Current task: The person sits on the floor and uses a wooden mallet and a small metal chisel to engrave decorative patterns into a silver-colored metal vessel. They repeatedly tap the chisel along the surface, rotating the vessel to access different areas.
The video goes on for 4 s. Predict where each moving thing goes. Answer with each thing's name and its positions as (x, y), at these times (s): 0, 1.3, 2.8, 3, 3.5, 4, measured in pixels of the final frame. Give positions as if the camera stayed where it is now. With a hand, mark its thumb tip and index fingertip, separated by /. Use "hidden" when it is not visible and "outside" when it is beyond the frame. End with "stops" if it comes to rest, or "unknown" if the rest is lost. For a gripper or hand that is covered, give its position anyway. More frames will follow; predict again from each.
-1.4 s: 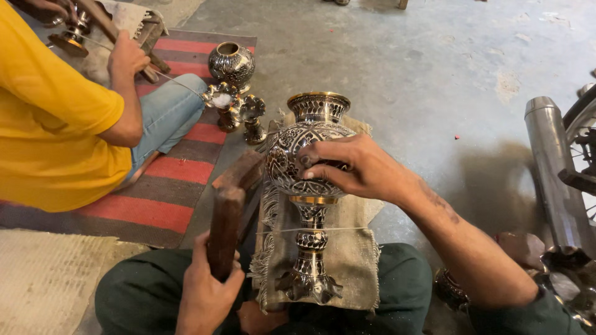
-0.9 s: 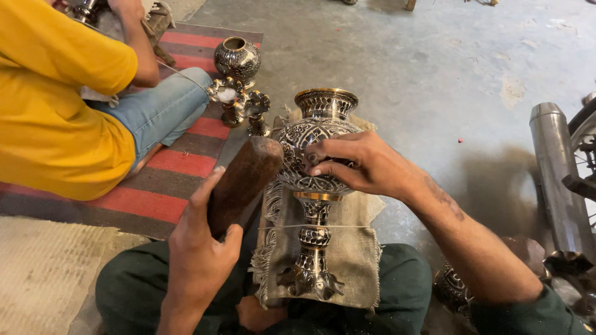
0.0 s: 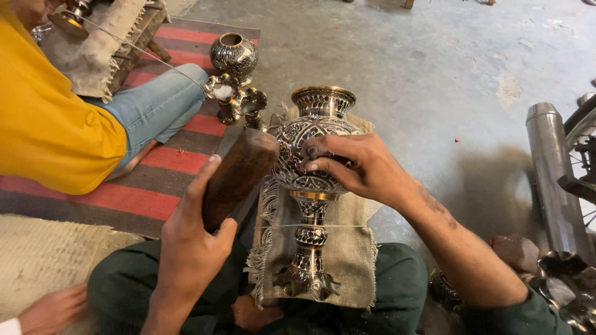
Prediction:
dark wooden mallet stick: (231, 188) (217, 173) (237, 164) (241, 160) (240, 116) (250, 108)
small metal chisel: (310, 156) (290, 159) (319, 144) (326, 131) (321, 120) (324, 103)
left hand: (231, 216)/(209, 158) (211, 188)/(204, 148) (226, 184)/(227, 138) (237, 188)/(227, 134) (234, 131)/(245, 76) (244, 138)/(241, 79)
right hand: (312, 167)/(305, 147) (294, 167)/(287, 151) (320, 155)/(312, 140) (327, 141)/(317, 125) (319, 126)/(318, 119) (323, 112)/(317, 96)

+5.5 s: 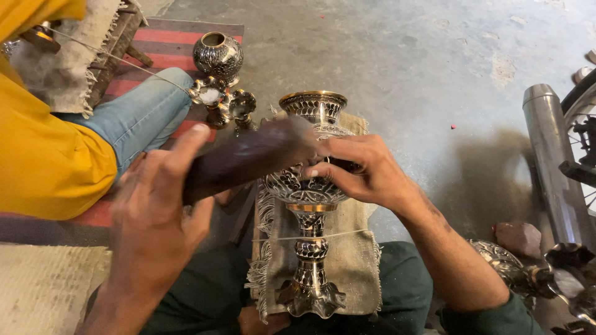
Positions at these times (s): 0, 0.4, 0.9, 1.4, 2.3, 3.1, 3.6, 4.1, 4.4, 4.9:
dark wooden mallet stick: (223, 169) (233, 163) (247, 149) (248, 161) (297, 91) (324, 80) (325, 79) (336, 52) (311, 58) (305, 66)
small metal chisel: (312, 164) (319, 160) (328, 155) (359, 142) (369, 136) (375, 117) (370, 125) (372, 111) (371, 112) (359, 112)
left hand: (207, 188)/(207, 132) (210, 185)/(214, 128) (225, 183)/(230, 123) (220, 198)/(224, 130) (259, 117)/(311, 63) (279, 126)/(296, 52) (278, 110)/(317, 54) (280, 102)/(306, 39) (274, 96)/(308, 37) (253, 108)/(281, 47)
right hand: (313, 170)/(304, 158) (318, 170)/(310, 160) (333, 166)/(322, 148) (350, 154)/(342, 146) (363, 144)/(363, 134) (371, 127)/(370, 105) (370, 128)/(367, 118) (371, 119)/(369, 102) (368, 117)/(364, 109) (355, 120)/(349, 113)

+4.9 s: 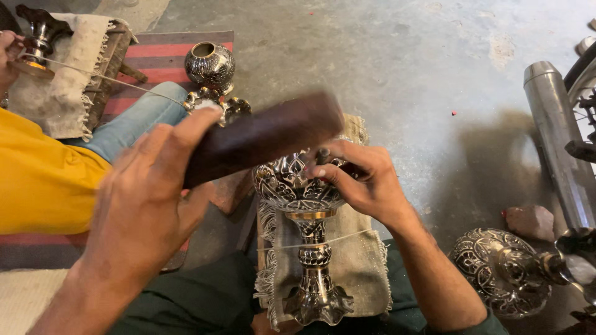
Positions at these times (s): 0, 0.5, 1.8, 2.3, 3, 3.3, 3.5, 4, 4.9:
dark wooden mallet stick: (233, 151) (199, 165) (234, 290) (234, 290) (215, 300) (156, 261) (106, 203) outside outside
small metal chisel: (320, 160) (315, 170) (362, 236) (368, 253) (215, 91) (162, 72) (161, 85) (156, 99) (144, 85)
large engraved silver vase: (307, 199) (307, 199) (299, 184) (291, 186) (282, 190) stops
left hand: (199, 178)/(214, 120) (194, 178)/(203, 113) (321, 305)/(323, 288) outside (181, 288)/(185, 275) (157, 279)/(160, 255) (86, 240)/(88, 194) outside outside
right hand: (317, 170)/(311, 162) (313, 173)/(308, 168) (363, 236)/(360, 225) (372, 254)/(369, 240) (200, 114)/(203, 85) (156, 92)/(148, 51) (153, 104)/(145, 68) (151, 115)/(146, 80) (142, 103)/(137, 64)

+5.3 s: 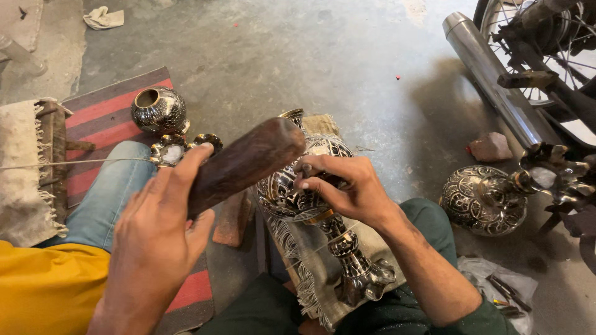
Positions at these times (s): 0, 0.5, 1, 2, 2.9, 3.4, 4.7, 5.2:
dark wooden mallet stick: (228, 177) (206, 188) (225, 175) (237, 238) (249, 117) (233, 120) (238, 123) (244, 110)
small metal chisel: (304, 174) (304, 178) (306, 174) (343, 130) (325, 118) (325, 122) (327, 120) (326, 112)
left hand: (212, 213)/(204, 146) (196, 196)/(209, 152) (217, 207)/(204, 147) (253, 264)/(229, 235) (234, 147)/(246, 76) (227, 137)/(243, 66) (230, 141)/(236, 82) (235, 134)/(232, 76)
right hand: (306, 183)/(298, 165) (303, 181)/(294, 174) (307, 182)/(299, 164) (340, 140)/(335, 124) (326, 129)/(318, 112) (323, 132)/(321, 126) (323, 124)/(321, 117) (326, 120)/(316, 105)

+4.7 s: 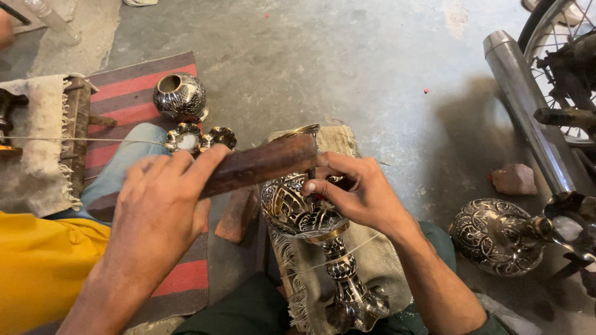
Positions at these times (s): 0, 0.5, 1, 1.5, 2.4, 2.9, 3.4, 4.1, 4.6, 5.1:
dark wooden mallet stick: (219, 175) (227, 162) (232, 161) (212, 166) (213, 206) (225, 167) (226, 143) (227, 157) (235, 156) (240, 150)
small metal chisel: (311, 181) (311, 175) (311, 174) (311, 175) (314, 166) stops
left hand: (206, 197)/(217, 142) (211, 191)/(214, 135) (208, 191)/(219, 135) (205, 190)/(219, 131) (216, 242)/(200, 196) (215, 209)/(205, 146) (214, 185)/(220, 112) (212, 197)/(209, 133) (223, 187)/(228, 125) (221, 180)/(228, 124)
right hand: (305, 187)/(306, 177) (309, 184)/(302, 165) (309, 184)/(302, 167) (307, 182)/(306, 181) (314, 171)/(303, 156) (312, 170)/(310, 170) (313, 177)/(319, 178) (313, 172)/(311, 173) (313, 171)/(309, 167) (314, 168)/(312, 171)

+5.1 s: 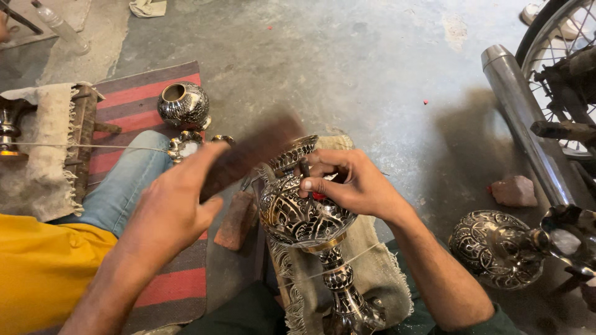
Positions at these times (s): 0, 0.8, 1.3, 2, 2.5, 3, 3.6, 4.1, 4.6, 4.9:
dark wooden mallet stick: (233, 166) (228, 149) (222, 169) (229, 159) (237, 142) (230, 141) (227, 159) (238, 136) (233, 154) (235, 145)
small metal chisel: (306, 179) (306, 175) (308, 178) (313, 169) (311, 171) (314, 170) (312, 172) (312, 169) stops
left hand: (214, 194)/(221, 141) (223, 192)/(224, 139) (215, 192)/(223, 135) (215, 196)/(215, 143) (216, 184)/(235, 128) (215, 177)/(217, 128) (222, 177)/(228, 125) (223, 175)/(226, 126) (223, 173)/(232, 120) (224, 172)/(232, 120)
right hand: (304, 184)/(303, 186) (306, 180)/(304, 181) (306, 181)/(309, 187) (309, 169)/(307, 168) (308, 177)/(307, 175) (310, 170)/(314, 176) (308, 173)/(309, 178) (310, 170)/(307, 169) (310, 171)/(311, 175) (310, 170)/(314, 175)

